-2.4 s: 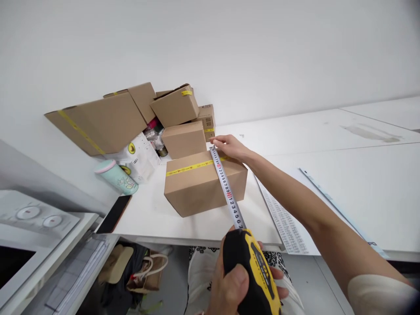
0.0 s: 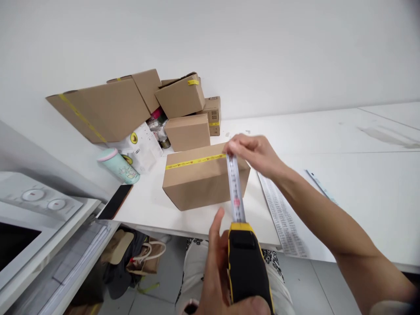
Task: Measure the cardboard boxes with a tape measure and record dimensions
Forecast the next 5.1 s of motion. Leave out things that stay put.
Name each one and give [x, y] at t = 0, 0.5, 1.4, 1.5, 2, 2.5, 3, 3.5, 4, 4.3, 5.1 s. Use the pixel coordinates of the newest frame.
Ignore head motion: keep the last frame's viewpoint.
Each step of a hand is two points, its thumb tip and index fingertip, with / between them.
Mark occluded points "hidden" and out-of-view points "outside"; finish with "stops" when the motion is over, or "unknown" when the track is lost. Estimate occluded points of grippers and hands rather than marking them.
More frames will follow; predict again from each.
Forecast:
yellow and black tape measure: [247, 267] [159, 224] [181, 158] [192, 157] stops
black-capped pen: hidden [298, 191] [297, 190] [297, 189] [304, 165] [317, 178] [317, 173] stops
left hand: [257, 301]/[219, 211] [160, 229]/[152, 201] [200, 163]/[180, 141] [209, 161]/[190, 140] [261, 189]/[265, 169] [298, 215]/[293, 196] stops
right hand: [226, 147]/[226, 160] [250, 187]/[246, 177] [289, 175]/[292, 179] [290, 181]/[295, 181] [301, 170]/[296, 164] [292, 170]/[290, 174] [288, 175]/[295, 179] [289, 178]/[297, 182] stops

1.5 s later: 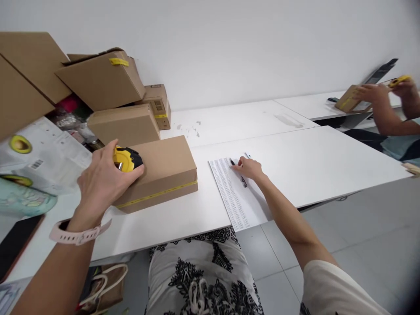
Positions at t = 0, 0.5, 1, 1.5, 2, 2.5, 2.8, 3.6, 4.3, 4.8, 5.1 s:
black-capped pen: [238, 172] [239, 152] [249, 161] [249, 156] stops
left hand: [146, 164]/[116, 141] [204, 183]/[204, 162] [241, 194]/[236, 179] stops
right hand: [234, 166]/[238, 165] [238, 156]/[235, 151] [232, 157]/[232, 160] [231, 162]/[236, 164] [232, 164]/[238, 166] stops

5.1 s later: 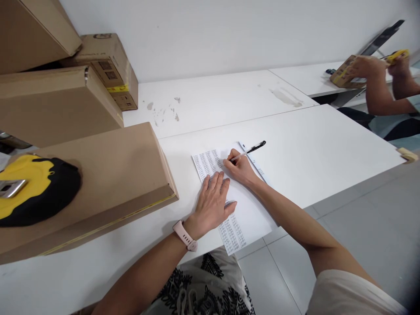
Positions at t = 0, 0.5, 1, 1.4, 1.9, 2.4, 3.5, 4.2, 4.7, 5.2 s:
yellow and black tape measure: [34, 189] [34, 189] [34, 189] [34, 189] [34, 189] [34, 189] [27, 188] outside outside outside
black-capped pen: [245, 152] [246, 152] [247, 152] [246, 151] [247, 151] [233, 168] [219, 195] stops
right hand: [224, 162]/[230, 163] [225, 162]/[230, 163] [225, 161]/[231, 163] [226, 161]/[231, 162] [226, 161]/[231, 162] [234, 154]/[223, 150] [157, 152]/[149, 142] outside/[18, 237] [150, 147]/[169, 142] [141, 159]/[151, 148]

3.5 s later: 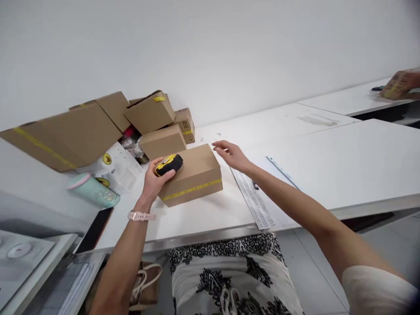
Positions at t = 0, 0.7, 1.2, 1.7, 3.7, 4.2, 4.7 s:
yellow and black tape measure: [169, 164] [164, 179] [124, 179] [122, 181] [207, 229] [217, 236] [142, 222]
left hand: [175, 171]/[164, 159] [144, 176]/[162, 175] [108, 176]/[124, 177] [109, 178]/[123, 181] [202, 240]/[213, 214] [226, 253]/[213, 213] [148, 226]/[137, 208]
right hand: [217, 149]/[212, 146] [183, 156]/[185, 164] [211, 150]/[220, 148] [207, 156]/[210, 152] [185, 149]/[190, 151] [184, 144]/[189, 148] [221, 166]/[219, 168]

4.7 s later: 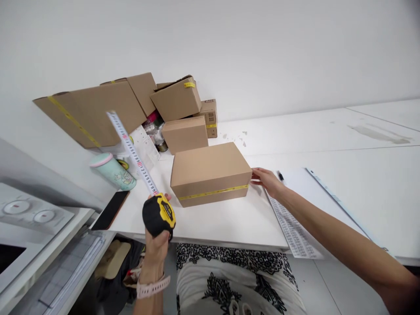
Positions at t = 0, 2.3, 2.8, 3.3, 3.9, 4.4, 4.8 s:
yellow and black tape measure: [159, 216] hidden hidden [162, 232] [169, 182] [184, 179] [196, 177]
cardboard box with yellow tape stripe: [211, 173] [212, 182] [212, 182] [212, 182] [219, 183] [215, 181] [215, 181]
black-capped pen: [282, 179] [282, 179] [282, 179] [282, 179] [282, 179] [282, 179] [313, 163]
right hand: [250, 169]/[247, 172] [215, 151]/[221, 151] [243, 118]/[243, 123] [263, 189]/[257, 182] [248, 164]/[247, 164] [284, 175]/[294, 180] [293, 170]/[286, 168]

